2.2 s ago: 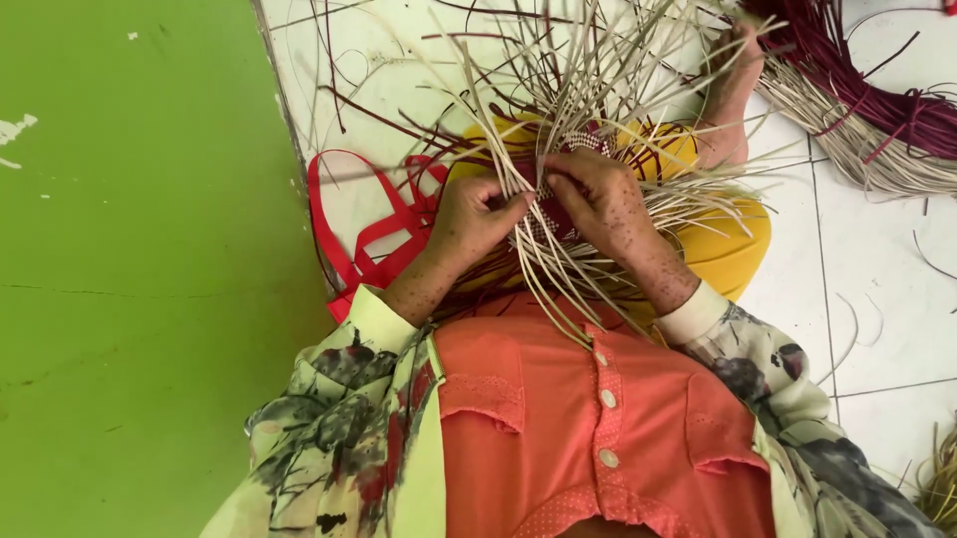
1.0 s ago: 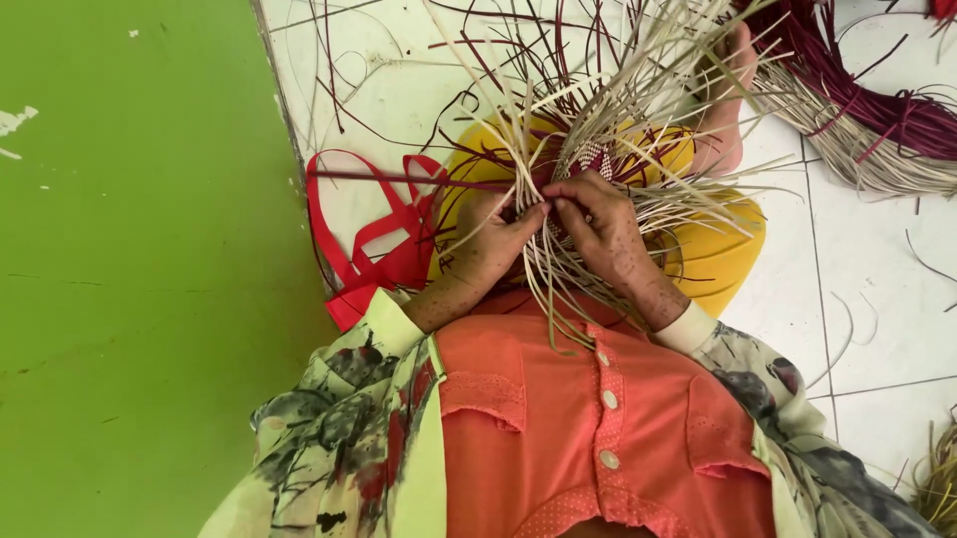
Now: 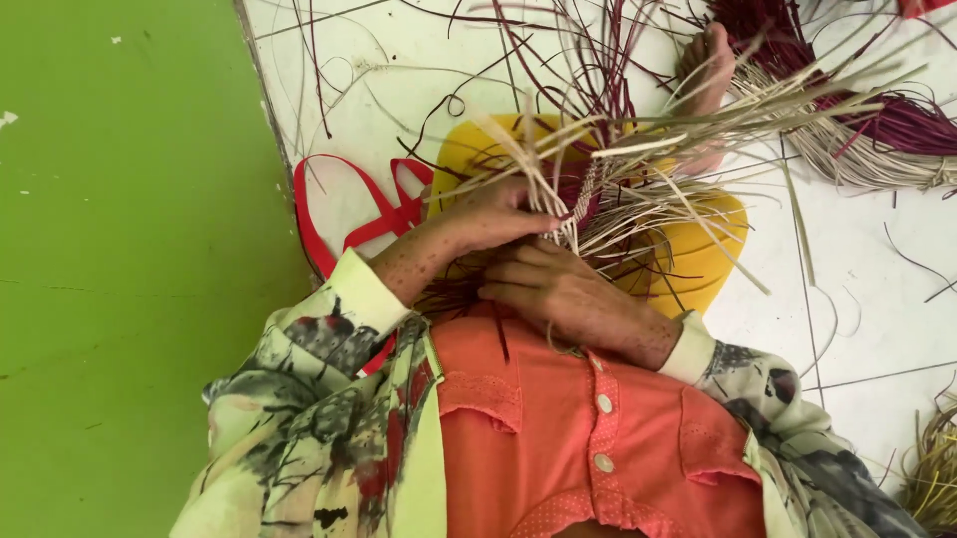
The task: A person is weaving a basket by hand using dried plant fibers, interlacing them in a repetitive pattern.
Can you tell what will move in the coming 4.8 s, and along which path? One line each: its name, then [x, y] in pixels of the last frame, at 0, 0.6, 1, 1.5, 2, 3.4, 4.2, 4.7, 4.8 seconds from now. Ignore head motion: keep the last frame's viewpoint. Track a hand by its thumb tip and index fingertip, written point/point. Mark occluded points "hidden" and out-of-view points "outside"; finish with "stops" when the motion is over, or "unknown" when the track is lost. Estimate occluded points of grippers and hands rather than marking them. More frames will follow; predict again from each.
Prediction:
partly woven maroon and cream fiber basket: [571, 202] [569, 195] [563, 197] [559, 193] stops
left hand: [558, 228]/[559, 212] [532, 237]/[536, 220] [518, 228]/[518, 226] [523, 216]/[525, 215] [522, 217]/[523, 216] [526, 225]/[524, 224] [521, 203]/[522, 196] [517, 210]/[519, 215] [518, 208]/[518, 216]
right hand: [490, 302]/[488, 297] [544, 241]/[555, 258] [548, 257]/[554, 265] [537, 234]/[538, 210] [524, 226]/[525, 221] [539, 203]/[538, 201] [537, 200]/[534, 197] [537, 227]/[530, 229] [546, 216]/[540, 217]

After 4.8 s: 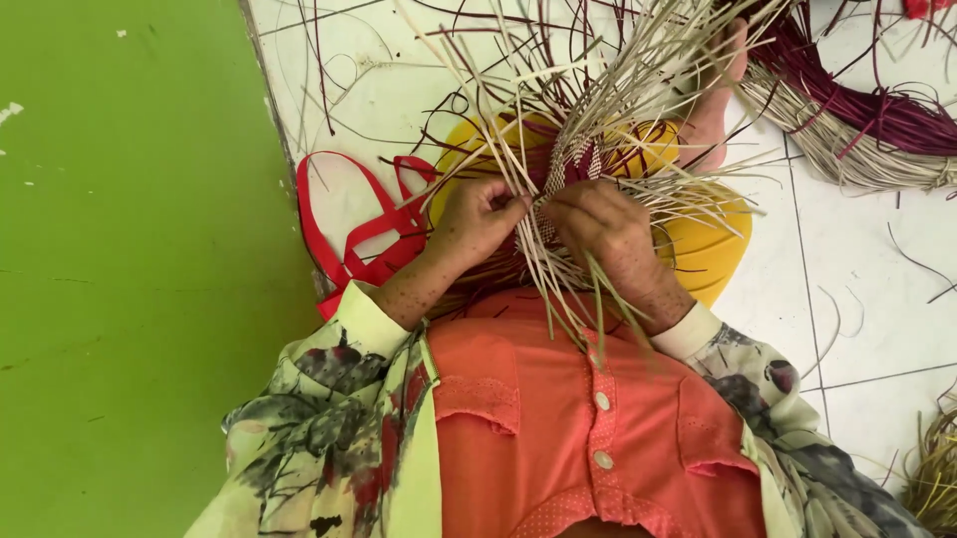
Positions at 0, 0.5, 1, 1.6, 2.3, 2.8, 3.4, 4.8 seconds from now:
right hand: [554, 211]/[548, 213] [538, 202]/[535, 188] [543, 202]/[538, 198] [548, 216]/[543, 215] [533, 182]/[523, 179] [540, 246]/[537, 246] [579, 229]/[575, 223] [549, 189]/[539, 181]

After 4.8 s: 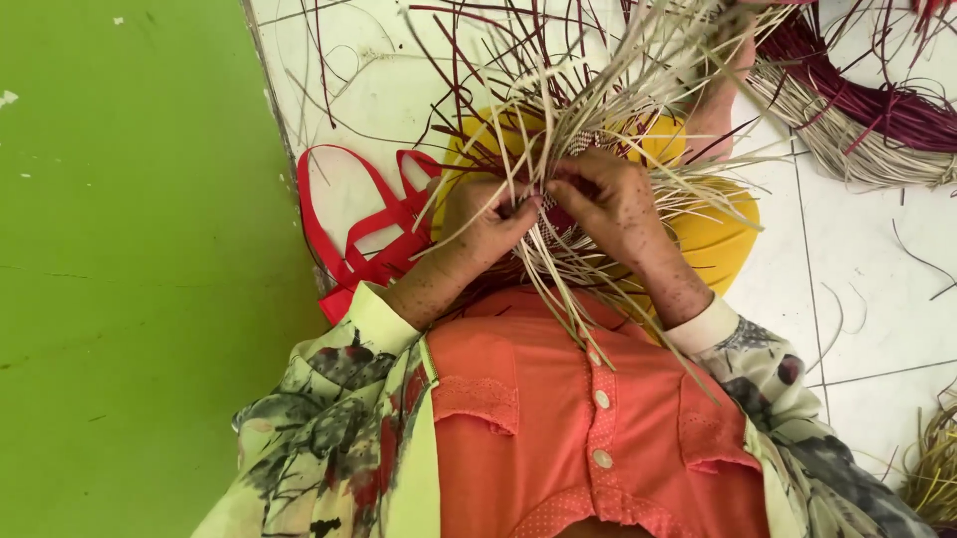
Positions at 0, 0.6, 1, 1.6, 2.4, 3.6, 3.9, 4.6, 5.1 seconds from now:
partly woven maroon and cream fiber basket: [564, 187] [565, 184] [565, 183] [570, 183] [616, 230] [870, 182] [694, 199] [683, 184] [680, 193]
left hand: [537, 197]/[535, 205] [532, 199]/[528, 203] [536, 212]/[532, 202] [558, 188]/[549, 194] [602, 243]/[590, 218] [871, 173]/[891, 83] [681, 216]/[660, 218] [645, 200]/[642, 205] [650, 218]/[644, 218]
right hand: [558, 184]/[548, 175] [549, 246]/[546, 241] [562, 215]/[544, 205] [549, 221]/[553, 211] [543, 309]/[527, 299] [819, 234]/[845, 191] [665, 275]/[663, 278] [656, 251]/[695, 214] [668, 249]/[669, 214]

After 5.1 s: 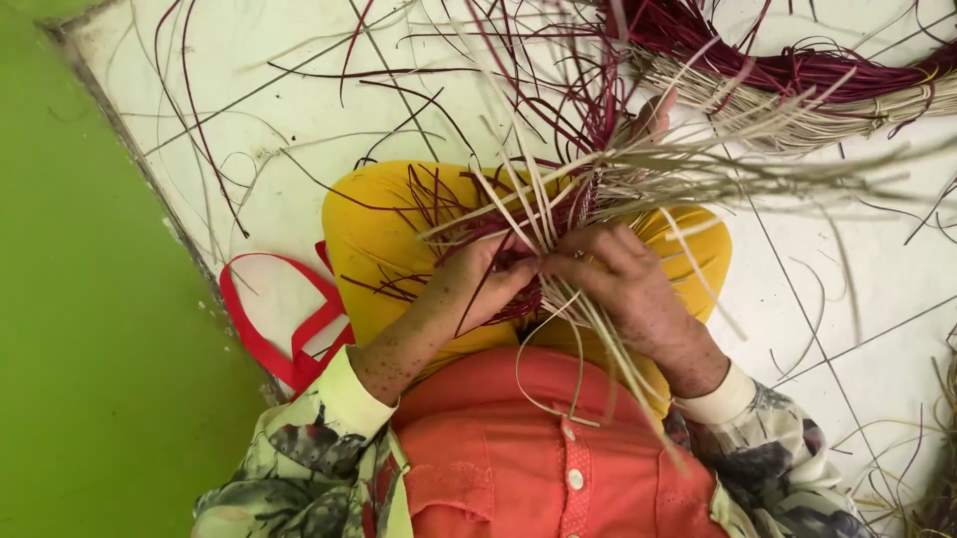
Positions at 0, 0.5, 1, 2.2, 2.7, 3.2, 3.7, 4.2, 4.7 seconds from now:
right hand: [552, 303]/[545, 261] [540, 268]/[542, 256] [557, 288]/[553, 277] [542, 268]/[550, 256] [555, 292]/[548, 277] [552, 253]/[549, 247] [553, 276]/[550, 270] [549, 253]/[544, 245] [568, 278]/[553, 272]

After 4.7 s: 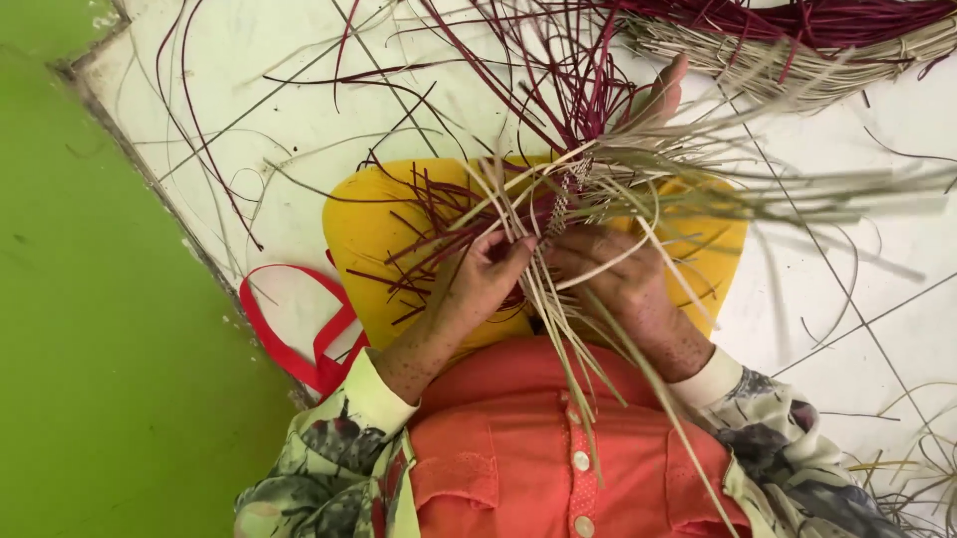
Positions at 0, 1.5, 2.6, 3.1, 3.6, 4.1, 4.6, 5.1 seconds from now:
partly woven maroon and cream fiber basket: [549, 217] [549, 208] [552, 213] [550, 205] [544, 206] [586, 212] [595, 227] [576, 229]
left hand: [538, 242]/[523, 242] [534, 227]/[503, 221] [547, 231]/[536, 218] [556, 224]/[538, 217] [551, 244]/[554, 230] [587, 223]/[584, 221] [603, 241]/[599, 229] [562, 248]/[551, 243]
right hand: [563, 264]/[548, 259] [554, 261]/[549, 256] [567, 238]/[554, 226] [556, 233]/[543, 223] [545, 226]/[528, 214] [584, 244]/[583, 232] [515, 337]/[509, 336] [510, 335]/[500, 334]

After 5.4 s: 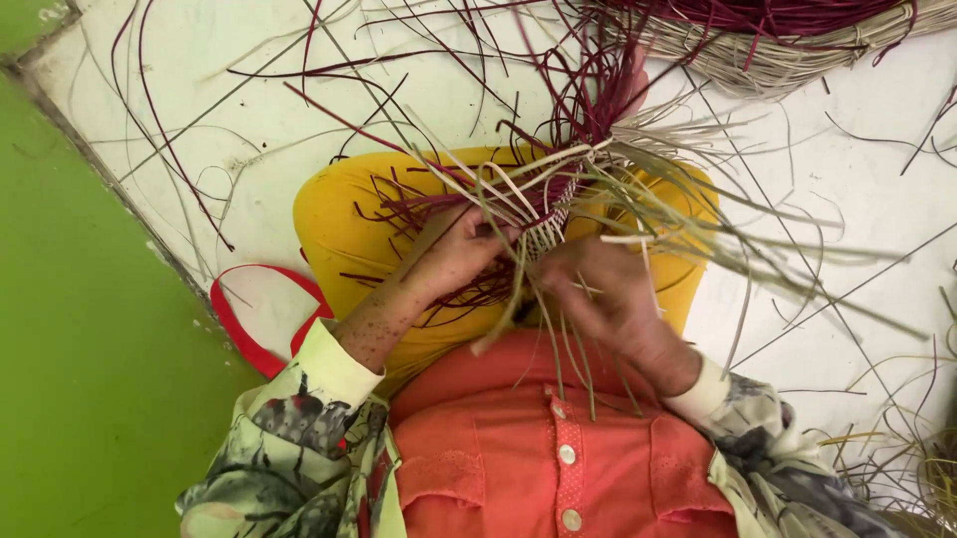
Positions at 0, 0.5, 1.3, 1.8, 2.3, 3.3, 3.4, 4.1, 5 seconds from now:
partly woven maroon and cream fiber basket: [544, 214] [532, 203] [526, 203] [529, 197] [524, 200] stops
right hand: [541, 283]/[537, 276] [547, 237]/[539, 201] [535, 250]/[528, 246] [534, 229]/[525, 224] [521, 224]/[517, 206] [521, 218]/[520, 216] [516, 213]/[513, 207] [534, 231]/[523, 230] [523, 252]/[522, 240]

